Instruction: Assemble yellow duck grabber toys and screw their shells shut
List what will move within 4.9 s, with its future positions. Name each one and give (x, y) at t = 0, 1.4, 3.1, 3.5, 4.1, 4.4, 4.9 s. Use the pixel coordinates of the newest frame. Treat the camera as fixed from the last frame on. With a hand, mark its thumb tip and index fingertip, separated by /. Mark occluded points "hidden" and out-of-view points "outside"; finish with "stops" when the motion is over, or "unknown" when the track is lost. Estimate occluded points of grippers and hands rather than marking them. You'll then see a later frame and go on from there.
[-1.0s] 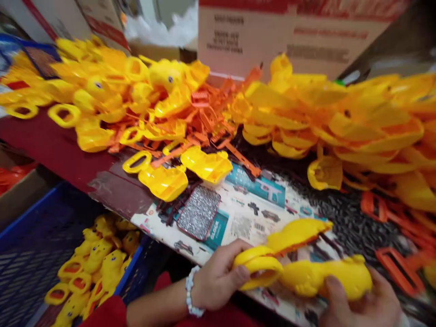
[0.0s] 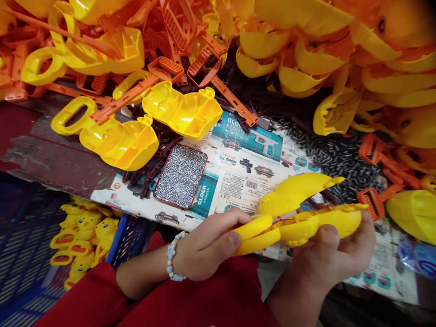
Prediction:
yellow duck shell cover half: (307, 229) (298, 214) (178, 255) (263, 236) (276, 219) (283, 228) (267, 225)
yellow duck shell half with orange trigger: (290, 195) (304, 193) (248, 292) (270, 198) (252, 190) (247, 209) (240, 205)
left hand: (246, 235)/(260, 238) (260, 251)/(251, 244) unknown
right hand: (321, 225)/(360, 212) (266, 233)/(257, 217) (276, 251)/(273, 220) (353, 213)/(322, 225) (260, 234)/(282, 193) (264, 247)/(284, 193) (248, 240)/(262, 198)

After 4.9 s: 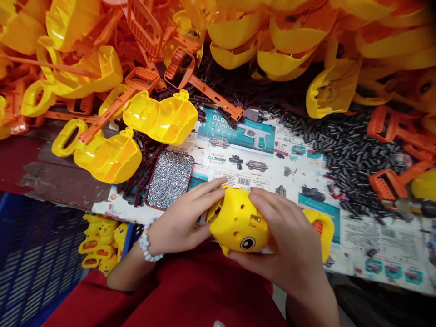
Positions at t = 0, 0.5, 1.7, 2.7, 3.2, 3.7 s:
yellow duck shell cover half: (251, 225) (247, 226) (251, 238) (248, 231) (245, 228) (246, 228)
yellow duck shell half with orange trigger: (223, 207) (222, 204) (252, 210) (249, 205) (246, 204) (247, 201)
left hand: (217, 222)/(236, 191) (219, 227)/(233, 188) (240, 268)/(238, 186) (226, 320)/(240, 188) (245, 259)/(239, 187) (240, 280)/(233, 169)
right hand: (231, 243)/(245, 197) (228, 240)/(241, 200) (272, 227)/(259, 202) (269, 217)/(259, 195) (270, 217)/(257, 200) (267, 219)/(257, 196)

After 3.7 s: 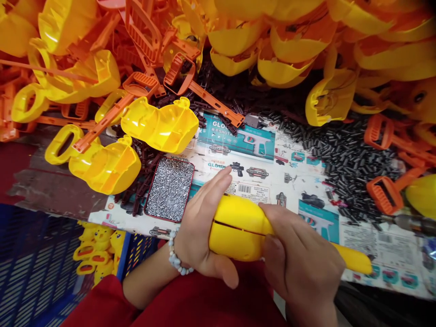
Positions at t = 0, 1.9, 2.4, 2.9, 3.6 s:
yellow duck shell cover half: (251, 243) (211, 245) (238, 230) (309, 219) (229, 216)
yellow duck shell half with orange trigger: (251, 215) (249, 228) (263, 224) (306, 247) (251, 193)
right hand: (271, 233)/(259, 207) (307, 325)/(301, 309) (298, 287)/(294, 191) unknown

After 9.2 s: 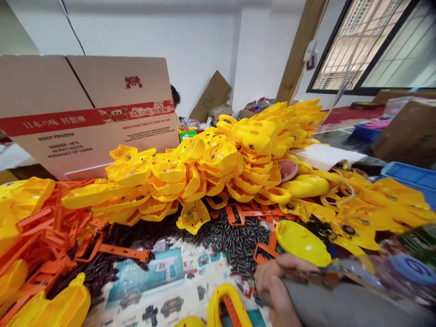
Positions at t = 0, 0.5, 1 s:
yellow duck shell cover half: (201, 320) (201, 320) outside
yellow duck shell half with orange trigger: (203, 324) (203, 324) outside

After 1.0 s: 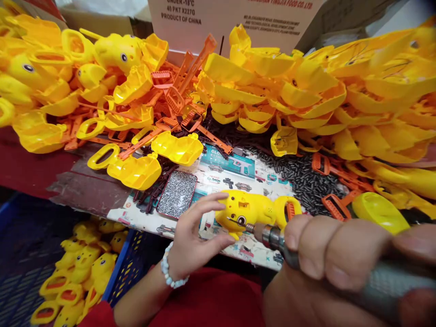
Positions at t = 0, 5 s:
gray electric screwdriver: (347, 268) outside

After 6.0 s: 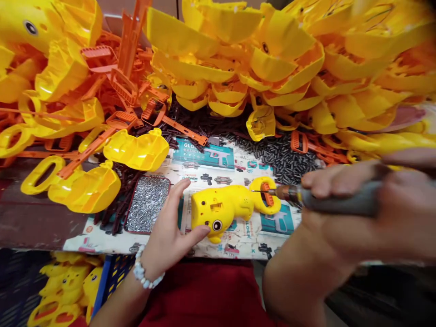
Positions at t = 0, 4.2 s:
yellow duck shell cover half: (225, 207) (225, 237)
yellow duck shell half with orange trigger: (226, 216) (225, 246)
left hand: (208, 224)/(191, 184) (191, 242)/(194, 237)

